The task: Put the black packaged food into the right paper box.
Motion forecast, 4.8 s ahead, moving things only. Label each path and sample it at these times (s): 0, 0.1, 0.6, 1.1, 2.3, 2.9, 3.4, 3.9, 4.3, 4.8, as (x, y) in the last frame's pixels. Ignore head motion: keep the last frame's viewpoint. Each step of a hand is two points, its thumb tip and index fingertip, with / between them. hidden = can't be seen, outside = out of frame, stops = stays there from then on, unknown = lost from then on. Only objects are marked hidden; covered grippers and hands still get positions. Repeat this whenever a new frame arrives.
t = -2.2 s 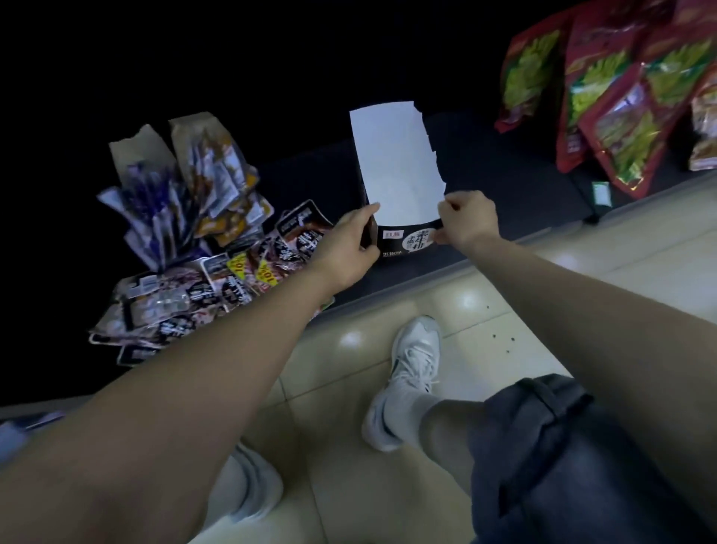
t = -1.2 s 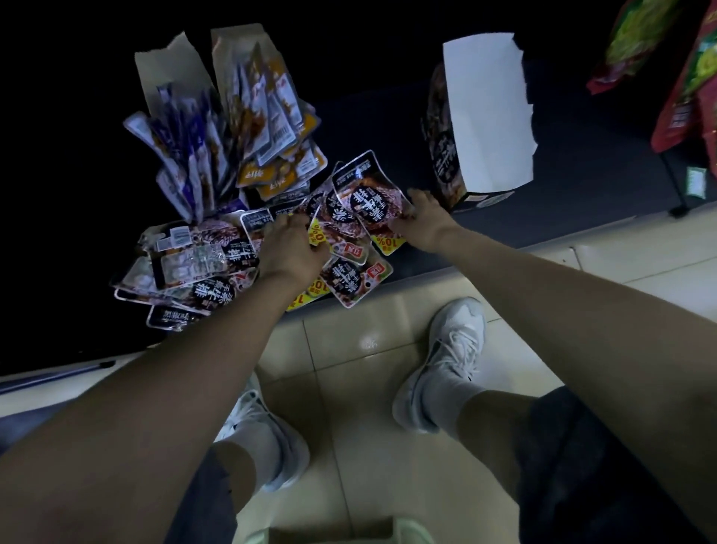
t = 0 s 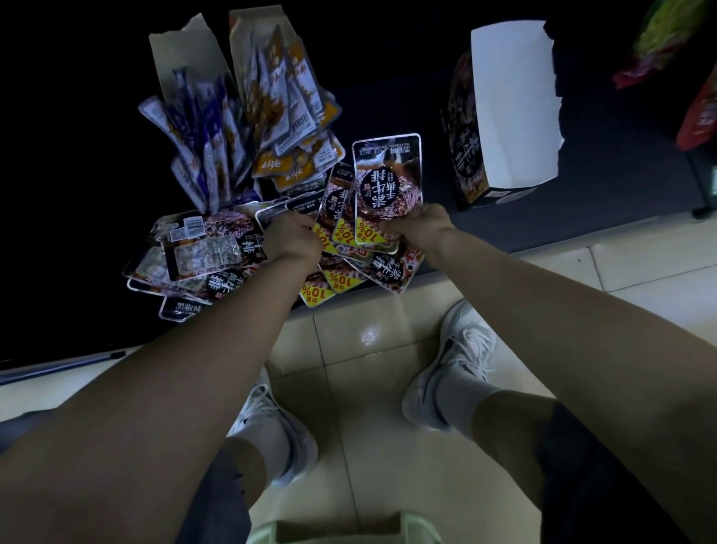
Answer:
bunch of black snack packets: (379, 193) (381, 202) (371, 209) (413, 247) (598, 133) (516, 129) (487, 157) (495, 177) (506, 206) (504, 206)
left hand: (308, 233)/(308, 217) (312, 235)/(307, 220) (326, 240)/(330, 236) (386, 220)/(413, 128) (492, 189)/(504, 164) (474, 197)/(473, 194) (460, 166)/(450, 129) (468, 175)/(473, 136) (475, 225)/(479, 201) (399, 226)/(398, 217)
right hand: (375, 227)/(394, 226) (381, 235)/(394, 231) (386, 245)/(395, 236) (444, 256)/(430, 238) (575, 147)/(584, 134) (517, 153)/(536, 121) (499, 176)/(502, 156) (513, 200)/(508, 172) (517, 231)/(515, 190) (472, 193)/(464, 189)

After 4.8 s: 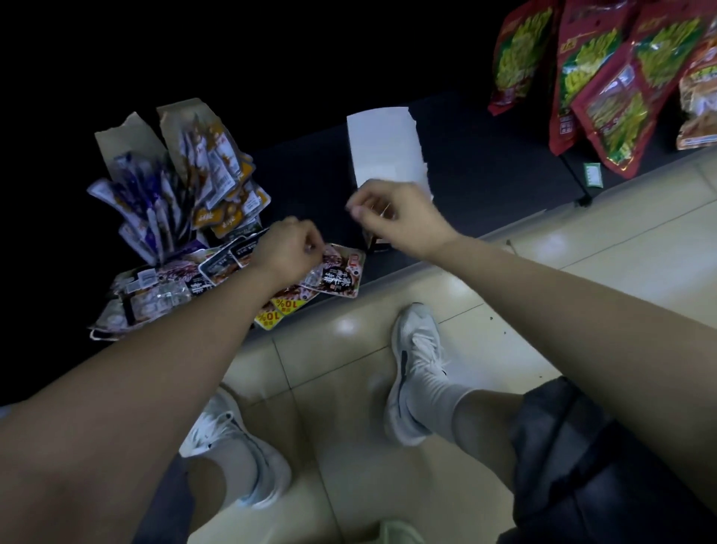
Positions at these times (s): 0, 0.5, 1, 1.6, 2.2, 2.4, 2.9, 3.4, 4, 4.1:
bunch of black snack packets: (241, 260) (241, 260) (272, 278) (232, 270) (337, 270) (370, 239) (429, 110) (402, 185) (395, 205) (394, 208)
left hand: (319, 248)/(319, 241) (237, 284)/(201, 258) (253, 265)/(235, 255) (210, 278)/(182, 262) (341, 268)/(336, 255) (372, 238)/(364, 225) (380, 208)/(360, 161) (378, 231)/(359, 187) (331, 250)/(335, 240) (305, 265)/(307, 260)
right hand: (357, 213)/(353, 211) (318, 292)/(317, 259) (329, 291)/(321, 265) (260, 279)/(277, 270) (361, 238)/(360, 228) (393, 225)/(399, 217) (460, 113)/(462, 108) (433, 179)/(424, 173) (380, 215)/(361, 213) (341, 245)/(327, 246)

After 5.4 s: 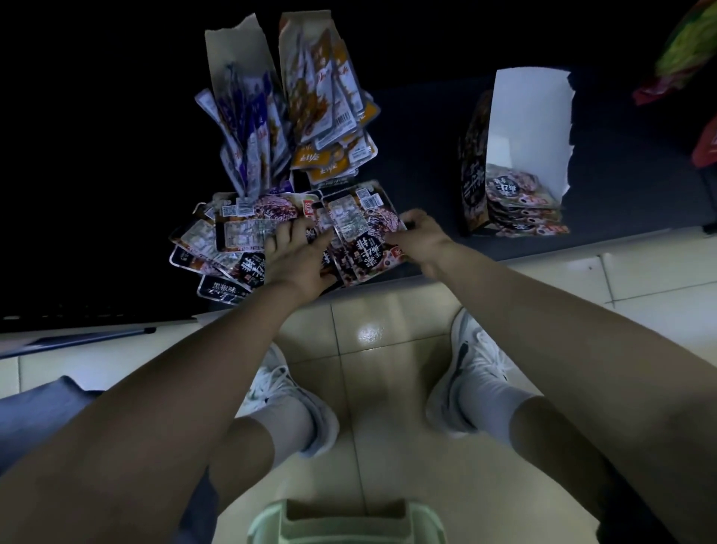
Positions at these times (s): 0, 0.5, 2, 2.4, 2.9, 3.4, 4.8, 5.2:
bunch of black snack packets: (358, 232) (386, 222) (529, 175) (513, 172) stops
bunch of black snack packets: hidden hidden (270, 220) (270, 220) (270, 220) (291, 242) (327, 233) (321, 241)
black snack packet: hidden hidden hidden hidden hidden (326, 252) (407, 238) (422, 235)
left hand: (336, 273)/(331, 223) (385, 227)/(368, 213) (513, 180)/(511, 173) (507, 198)/(508, 181) (359, 246)/(368, 242) (255, 273)/(246, 238) (313, 237)/(300, 222) (303, 274)/(307, 231)
right hand: (384, 238)/(395, 222) (455, 173)/(432, 209) (578, 180)/(555, 162) (543, 202)/(526, 195) (432, 213)/(414, 210) (322, 248)/(354, 237) (422, 240)/(437, 227) (449, 221)/(458, 213)

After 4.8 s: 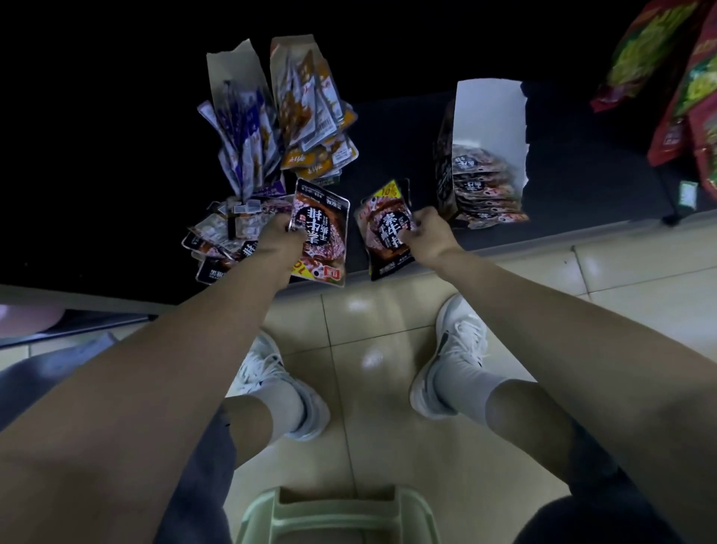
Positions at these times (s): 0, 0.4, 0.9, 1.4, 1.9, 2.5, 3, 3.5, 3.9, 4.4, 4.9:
bunch of black snack packets: (318, 232) (312, 240) (308, 235) (322, 234) (323, 245) (304, 248) (301, 248) (312, 244) (405, 221) (521, 106) (515, 131)
black snack packet: (387, 229) (398, 224) (360, 190) (358, 226) (330, 247) (309, 254) (305, 253) (316, 247) hidden hidden hidden
black snack packet: hidden hidden hidden (396, 193) (396, 193) (363, 205) (359, 219) (367, 232) (423, 226) (550, 112) hidden
left hand: (301, 227)/(290, 217) (292, 260)/(296, 222) (273, 207)/(274, 207) (283, 186)/(308, 207) (319, 243)/(308, 237) (300, 241)/(282, 230) (298, 243)/(282, 230) (320, 230)/(290, 226) (426, 211)/(390, 197) (492, 118)/(487, 100) (491, 127)/(503, 116)
right hand: (400, 230)/(414, 219) (421, 210)/(430, 204) (402, 186)/(402, 190) (384, 230)/(386, 221) (357, 244)/(356, 240) (378, 224)/(365, 188) (370, 217)/(379, 193) (374, 221)/(376, 225) (408, 212)/(407, 208) (534, 125)/(542, 113) (536, 151)/(542, 120)

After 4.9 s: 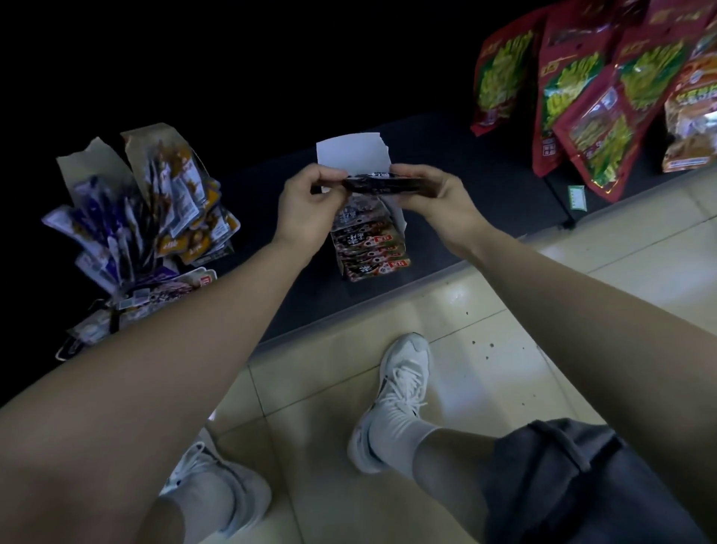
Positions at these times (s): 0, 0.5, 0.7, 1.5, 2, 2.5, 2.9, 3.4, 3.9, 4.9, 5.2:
bunch of black snack packets: (373, 185) (355, 199) (358, 210) (364, 214) stops
black snack packet: hidden hidden hidden (144, 343) (211, 323) (204, 319) (192, 321) (123, 360) (125, 359) (131, 353) (135, 367)
black snack packet: hidden hidden hidden hidden hidden hidden hidden (212, 328) (188, 329) (146, 349) (161, 356)
black snack packet: hidden hidden hidden (155, 306) (221, 280) stops
black snack packet: hidden hidden hidden (114, 324) (133, 338) (124, 336) (101, 336) stops
left hand: (341, 189)/(347, 179) (332, 213)/(335, 202) (345, 226)/(348, 209) (129, 347)/(99, 326) (190, 342)/(173, 311) (178, 348)/(150, 322) (183, 330)/(185, 306) (116, 357)/(110, 339) (118, 360)/(115, 344) (99, 324)/(148, 320) (154, 356)/(140, 323)
right hand: (394, 203)/(391, 173) (375, 216)/(373, 200) (369, 229)/(368, 202) (182, 343)/(169, 307) (252, 300)/(260, 278) (239, 310)/(233, 304) (203, 292)/(201, 314) (211, 344)/(235, 314) (227, 300)/(208, 314) (213, 362)/(192, 357) (233, 351)/(187, 335)

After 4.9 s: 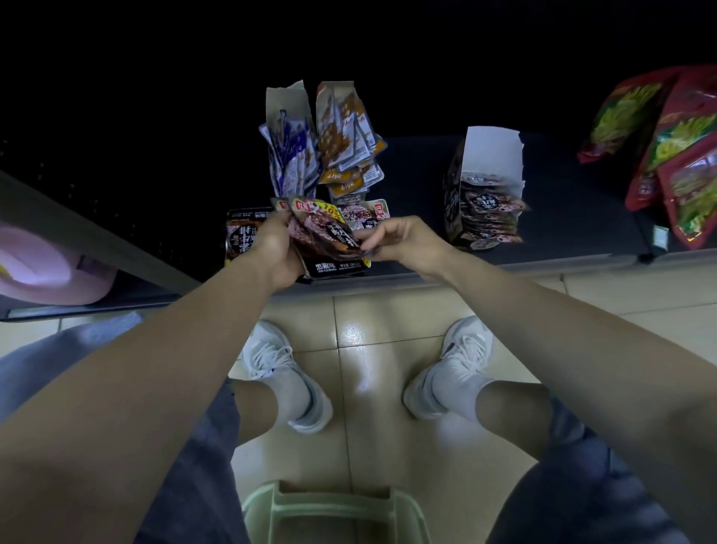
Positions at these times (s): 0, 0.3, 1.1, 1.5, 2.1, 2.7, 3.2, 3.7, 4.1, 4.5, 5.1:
black snack packet: (305, 241) (303, 253) (491, 185) (514, 164) (487, 174) (485, 174) (485, 174) (485, 174) (485, 174) hidden hidden
black snack packet: (329, 237) (332, 247) (504, 187) (520, 172) (490, 181) (490, 181) (490, 181) (490, 181) (490, 181) hidden hidden
bunch of black snack packets: hidden hidden hidden hidden (331, 232) (331, 232) (331, 232) (340, 229) (321, 231) (349, 219) (415, 244)
black snack packet: (363, 214) (363, 214) (363, 214) (363, 214) (363, 214) (363, 214) (353, 219) (399, 221) (403, 216) hidden hidden
left hand: (296, 210)/(324, 220) (323, 248)/(314, 222) (468, 186)/(468, 180) (491, 166)/(506, 147) (471, 199)/(471, 181) (342, 238)/(346, 242) (304, 247)/(282, 240) (324, 233)/(309, 234) (297, 228)/(288, 221) (299, 215)/(311, 211) (407, 231)/(394, 236)
right hand: (369, 263)/(365, 250) (382, 261)/(356, 237) (529, 213)/(513, 198) (541, 175)/(538, 163) (501, 191)/(496, 174) (401, 218)/(391, 221) (356, 258)/(345, 229) (401, 255)/(393, 233) (370, 228)/(378, 223) (389, 215)/(389, 204) (436, 250)/(424, 228)

